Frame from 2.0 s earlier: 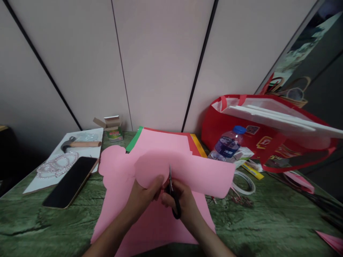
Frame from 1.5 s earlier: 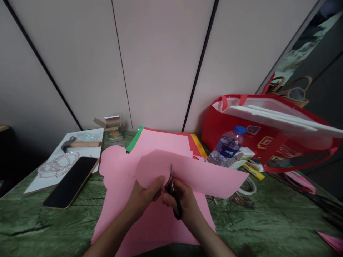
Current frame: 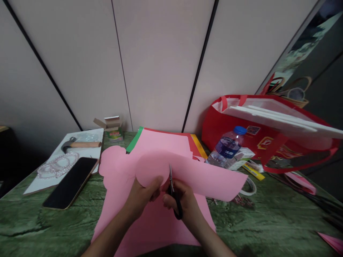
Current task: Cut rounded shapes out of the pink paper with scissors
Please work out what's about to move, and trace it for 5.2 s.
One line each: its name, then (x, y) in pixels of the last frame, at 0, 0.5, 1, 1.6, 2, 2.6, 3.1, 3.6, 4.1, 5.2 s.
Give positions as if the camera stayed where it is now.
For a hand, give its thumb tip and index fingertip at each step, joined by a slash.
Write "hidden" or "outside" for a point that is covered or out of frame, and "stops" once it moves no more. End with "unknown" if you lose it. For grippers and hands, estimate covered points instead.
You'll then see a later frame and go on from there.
pink paper sheet piece: (203, 177) (206, 183) (206, 183) (206, 183) (207, 186) (207, 188) (208, 190) (208, 192) (208, 192) (208, 196)
left hand: (161, 178)/(156, 193) (163, 180)/(160, 186) (164, 180)/(159, 189) (161, 180)/(156, 193) (159, 175)/(156, 196) (162, 179)/(161, 181) (161, 180)/(161, 177) (161, 179)/(162, 175) (160, 179)/(159, 187) (161, 179)/(158, 187)

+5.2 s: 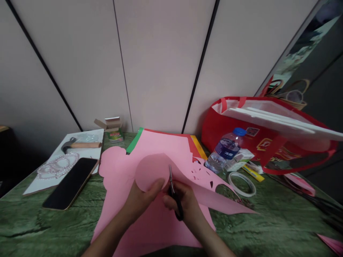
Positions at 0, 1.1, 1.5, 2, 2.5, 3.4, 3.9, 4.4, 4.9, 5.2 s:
pink paper sheet piece: (208, 197) (211, 198) (211, 198) (211, 198) (215, 204) (214, 202) stops
left hand: (161, 180)/(159, 188) (161, 180)/(161, 178) (160, 181)/(160, 187) (162, 178)/(156, 197) (166, 183)/(162, 189) (164, 182)/(161, 190) (163, 181)/(158, 193) (161, 180)/(158, 188) (161, 180)/(161, 182) (160, 180)/(159, 186)
right hand: (161, 198)/(166, 196) (162, 197)/(168, 195) (163, 197)/(168, 196) (161, 198)/(167, 199) (159, 205)/(166, 193) (162, 200)/(168, 196) stops

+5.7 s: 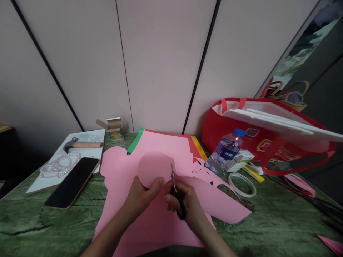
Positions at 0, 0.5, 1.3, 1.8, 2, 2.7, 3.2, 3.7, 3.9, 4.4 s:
pink paper sheet piece: (214, 200) (215, 200) (215, 209) stops
left hand: (161, 179)/(155, 189) (160, 178)/(153, 193) (165, 182)/(165, 183) (166, 182)/(167, 184) (166, 183)/(167, 184) (164, 181)/(166, 183) (163, 181)/(164, 183) (161, 177)/(153, 196) (160, 175)/(154, 197) (163, 178)/(160, 188)

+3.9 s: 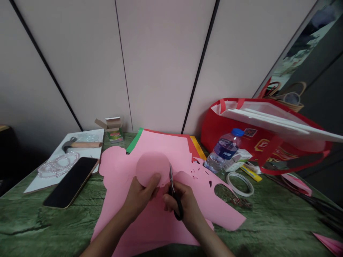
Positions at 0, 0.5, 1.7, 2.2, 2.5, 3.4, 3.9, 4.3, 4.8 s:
black-handled scissors: (174, 193) (175, 192) (175, 192) (175, 192) (175, 191) (176, 192) (180, 187) (191, 182) (188, 185)
pink paper circle: (153, 170) (155, 173) (156, 174) (154, 173) (155, 173) (153, 170) (156, 169) (161, 172) (160, 171)
pink paper sheet piece: (210, 205) (214, 206) (210, 202) (210, 201) (209, 200) (205, 201) (202, 192) (179, 225) (179, 225)
left hand: (159, 175)/(153, 196) (162, 178)/(159, 188) (162, 179)/(163, 177) (161, 178)/(159, 189) (161, 178)/(157, 192) (147, 166)/(144, 178) (155, 170)/(156, 171) (161, 174)/(162, 180) (159, 173)/(162, 176)
right hand: (162, 196)/(166, 198) (161, 201)/(166, 193) (161, 199)/(168, 194) (161, 198)/(167, 195) (161, 195)/(167, 195) (164, 193)/(169, 197) (165, 190)/(170, 186) (179, 176)/(181, 175) (171, 182)/(177, 178)

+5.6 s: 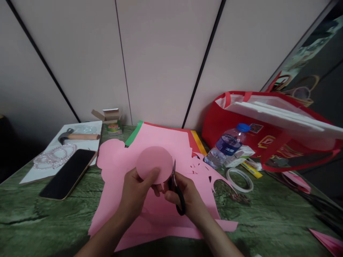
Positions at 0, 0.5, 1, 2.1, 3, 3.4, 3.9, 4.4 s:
black-handled scissors: (176, 188) (176, 187) (177, 187) (189, 179) (178, 186) stops
left hand: (160, 170)/(160, 181) (162, 171)/(159, 182) (160, 171)/(158, 182) (162, 172)/(160, 182) (157, 169)/(155, 176) (159, 170)/(155, 178) stops
right hand: (163, 193)/(168, 188) (163, 192)/(170, 190) (163, 190)/(169, 190) (175, 174)/(178, 172) (163, 191)/(169, 186) stops

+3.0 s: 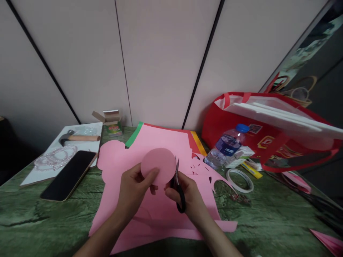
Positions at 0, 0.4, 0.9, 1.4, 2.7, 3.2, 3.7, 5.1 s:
black-handled scissors: (178, 186) (179, 186) (179, 186) (178, 186) (186, 179) (206, 182) (189, 175) (192, 175)
pink paper circle: (159, 166) (160, 168) (159, 168) (159, 168) (114, 152) stops
pink paper sheet piece: (179, 227) (179, 227) (179, 227) (179, 227) (179, 227) (171, 217) (161, 127) (157, 178)
left hand: (158, 170)/(155, 177) (159, 171)/(155, 178) (159, 172)/(155, 179) (158, 171)/(154, 179) (133, 152)/(136, 155) (160, 193)/(161, 198) (145, 157)/(143, 155) unknown
right hand: (164, 191)/(169, 187) (165, 190)/(172, 187) (164, 192)/(170, 186) (164, 191)/(172, 188) (174, 173)/(176, 174) (192, 172)/(193, 173) (179, 170)/(181, 165) (181, 170)/(188, 170)

